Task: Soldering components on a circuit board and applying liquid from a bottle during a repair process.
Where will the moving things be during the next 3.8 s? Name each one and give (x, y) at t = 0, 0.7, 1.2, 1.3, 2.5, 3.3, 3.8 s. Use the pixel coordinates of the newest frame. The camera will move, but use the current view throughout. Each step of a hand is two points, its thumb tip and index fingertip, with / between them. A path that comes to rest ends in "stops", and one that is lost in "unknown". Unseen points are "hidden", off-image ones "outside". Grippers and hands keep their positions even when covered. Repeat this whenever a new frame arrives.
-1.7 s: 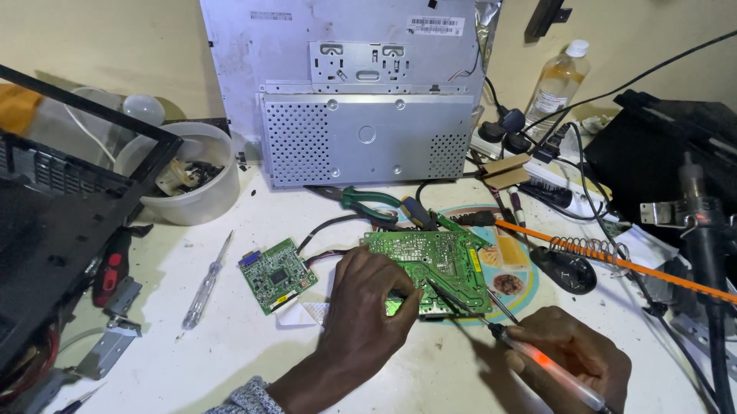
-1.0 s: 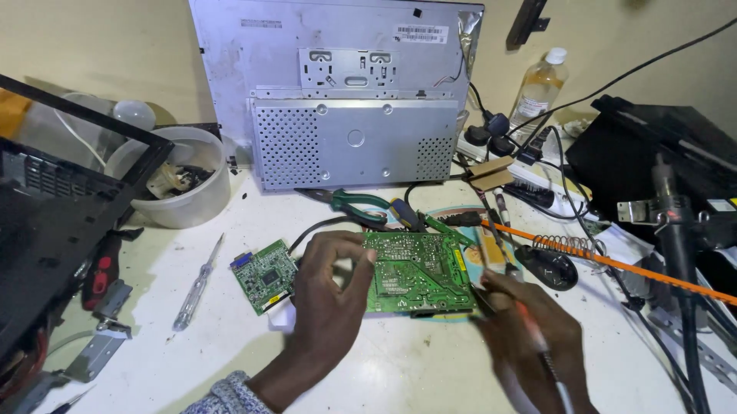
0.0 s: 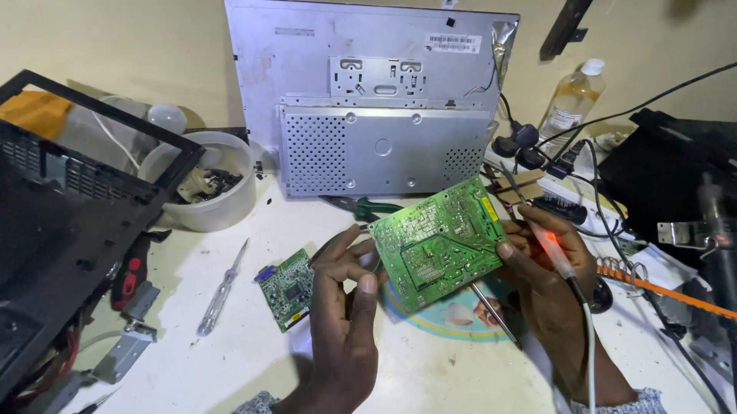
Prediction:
large green and yellow circuit board: (440, 244) (450, 239) (450, 240) (450, 240) (454, 254) (457, 256) (451, 255)
soldering iron with red light: (548, 241) (565, 240) (560, 240) (559, 240) (562, 246) stops
left hand: (365, 281)/(371, 276) (378, 285)/(380, 276) (382, 292)/(383, 282) (382, 291)/(383, 282) (385, 269)/(385, 277) (401, 289)/(390, 290) (380, 274)/(373, 290)
right hand: (502, 251)/(525, 210) (512, 253)/(544, 214) (510, 251)/(538, 215) (511, 251)/(539, 216) (516, 253)/(540, 222) stops

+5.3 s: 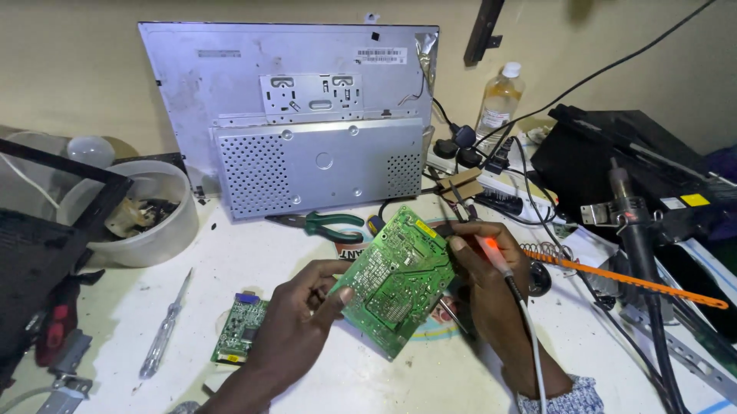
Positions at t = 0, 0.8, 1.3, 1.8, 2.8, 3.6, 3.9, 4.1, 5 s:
large green and yellow circuit board: (395, 282) (384, 292) (386, 295) (390, 296) (388, 299) (389, 292) (393, 292) (389, 290) (390, 302)
soldering iron with red light: (489, 246) (710, 361) (646, 324) (646, 338) stops
clear plastic bottle with white cap: (499, 106) (499, 106) (499, 106) (499, 106) (499, 106) (499, 106) (499, 106) (497, 104) (416, 170)
pink and black toothbrush: hidden hidden hidden hidden (463, 196) (509, 168) (519, 105) (522, 62) (532, 112)
left hand: (350, 289)/(353, 272) (336, 277)/(348, 272) (338, 278)/(350, 277) (340, 277)/(352, 273) (342, 279)/(350, 269) (345, 279)/(352, 269) (340, 275)/(350, 270) (332, 271)/(350, 271) (348, 275)/(309, 214)
right hand: (454, 243)/(461, 225) (677, 318)/(677, 323) (637, 308)/(619, 300) (685, 316)/(684, 294) (455, 213)/(469, 215) (516, 156)/(512, 155) (530, 50)/(527, 55) (504, 69)/(520, 58) (446, 92)/(486, 92)

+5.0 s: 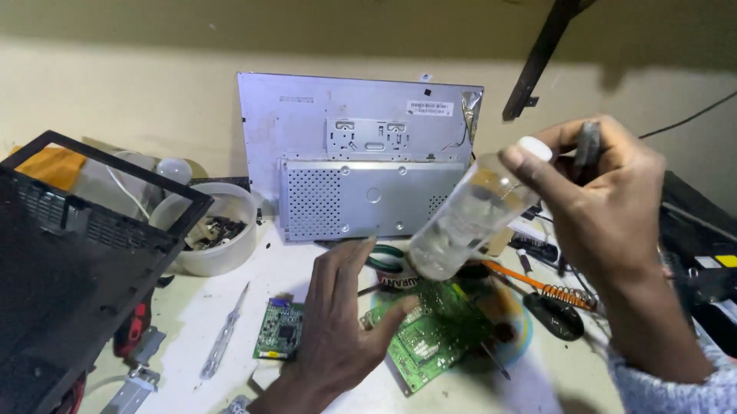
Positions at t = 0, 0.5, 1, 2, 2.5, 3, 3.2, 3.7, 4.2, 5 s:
clear plastic bottle with white cap: (474, 212) (353, 257) (325, 272) (345, 281) (316, 264) (299, 232) (289, 228) (292, 236) stops
pink and black toothbrush: (583, 173) (503, 276) (524, 274) (521, 273) (524, 279) (477, 303) (471, 310) (447, 302) (448, 290) (443, 301)
left hand: (407, 299)/(374, 241) (313, 294)/(361, 229) (300, 280)/(340, 251) (313, 279)/(356, 257) (282, 263)/(326, 237) (324, 266)/(299, 211) (320, 259)/(285, 216) (447, 411)/(389, 290) (434, 394)/(376, 282) (434, 401)/(391, 293)
right hand: (507, 150)/(542, 152) (496, 266)/(478, 230) (511, 265)/(489, 262) (504, 274)/(504, 244) (515, 287)/(518, 268) (489, 317)/(480, 294) (476, 325)/(468, 302) (458, 303)/(452, 292) (452, 300)/(451, 293) (448, 310)/(451, 304)

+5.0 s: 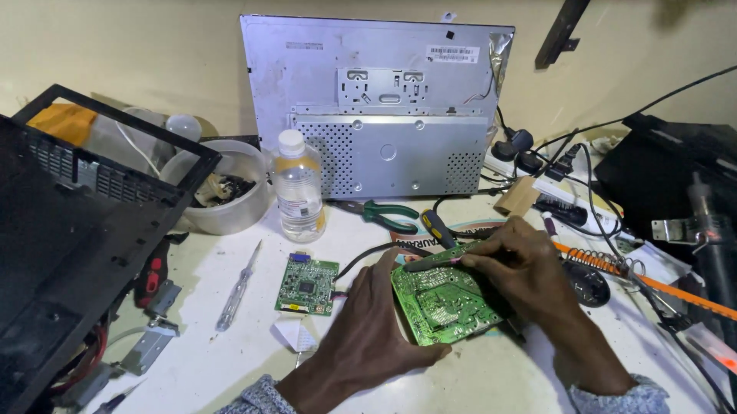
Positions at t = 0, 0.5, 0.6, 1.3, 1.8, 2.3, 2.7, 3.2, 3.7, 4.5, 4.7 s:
pink and black toothbrush: (456, 260) (462, 322) (490, 284) (462, 336) (500, 281) (515, 310) (512, 341) (544, 312) (491, 291) (534, 274) (531, 275)
left hand: (442, 356)/(401, 250) (441, 350)/(418, 258) (443, 351)/(413, 260) (437, 350)/(408, 259) (439, 352)/(408, 261) (441, 354)/(408, 261) (440, 351)/(411, 257) (440, 351)/(409, 258) (436, 354)/(413, 262) (421, 291)/(380, 225) (341, 212)/(270, 175)
right hand: (461, 269)/(465, 263) (477, 313)/(473, 305) (493, 300)/(491, 287) (479, 334)/(478, 322) (502, 295)/(506, 289) (525, 321)/(529, 309) (525, 354)/(530, 345) (552, 338)/(552, 320) (495, 324)/(493, 293) (539, 288)/(537, 274) (538, 288)/(537, 273)

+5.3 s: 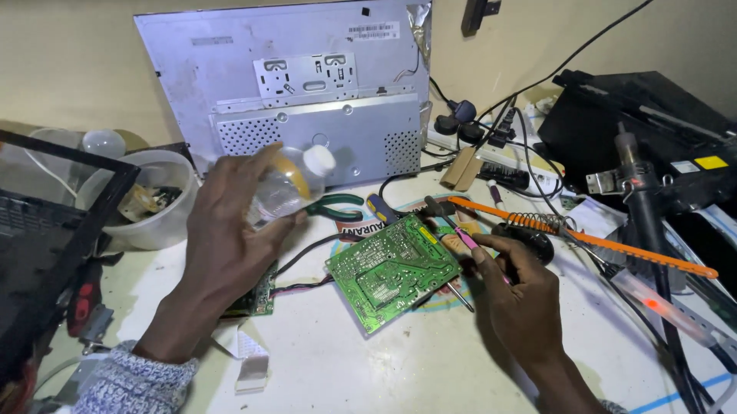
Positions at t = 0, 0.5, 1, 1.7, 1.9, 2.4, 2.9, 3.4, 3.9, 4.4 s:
clear plastic bottle with white cap: (282, 184) (312, 210) (319, 219) (316, 218) (318, 219) (329, 233) (229, 193) (213, 186) (215, 191) (215, 191)
pink and black toothbrush: (469, 241) (462, 245) (466, 243) (467, 242) (468, 242) (471, 241) (460, 246) (452, 258) (458, 268) (409, 294)
left hand: (301, 212)/(277, 143) (289, 228)/(341, 180) (302, 240)/(352, 194) (307, 232)/(344, 192) (307, 236)/(343, 190) (327, 238)/(356, 206) (264, 199)/(209, 169) (242, 191)/(174, 167) (396, 333)/(370, 236) (396, 323)/(370, 231)
right hand: (478, 256)/(475, 239) (472, 257)/(469, 240) (475, 255)/(472, 240) (477, 254)/(474, 240) (478, 254)/(475, 240) (481, 254)/(478, 239) (479, 260)/(466, 240) (471, 273)/(460, 253) (477, 287)/(466, 266) (427, 311)/(423, 285)

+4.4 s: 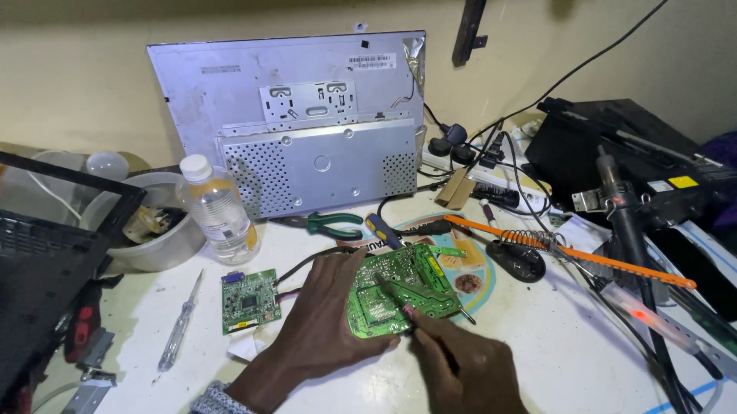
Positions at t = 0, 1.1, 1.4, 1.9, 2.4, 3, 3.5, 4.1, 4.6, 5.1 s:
large green and yellow circuit board: (401, 290) (389, 295) (398, 288) (400, 291) (397, 291) (400, 288) (374, 252) (329, 232) (340, 238) (339, 239)
pink and black toothbrush: (408, 310) (428, 291) (359, 325) (374, 341) (489, 298) (486, 282) (473, 281) (471, 277) (465, 275) (455, 272)
left hand: (396, 339)/(368, 250) (383, 346)/(345, 243) (380, 350)/(339, 246) (379, 349)/(356, 261) (377, 351)/(358, 264) (407, 335)/(365, 237) (344, 272)/(349, 232) (276, 229)/(345, 223) (284, 232)/(350, 231) (287, 231)/(347, 228)
right hand: (425, 327)/(421, 301) (436, 312)/(430, 293) (374, 347)/(367, 323) (402, 345)/(394, 325) (493, 320)/(486, 299) (494, 305)/(476, 287) (489, 310)/(474, 301) (488, 310)/(481, 297) (412, 248)/(404, 231) (363, 290)/(367, 255)

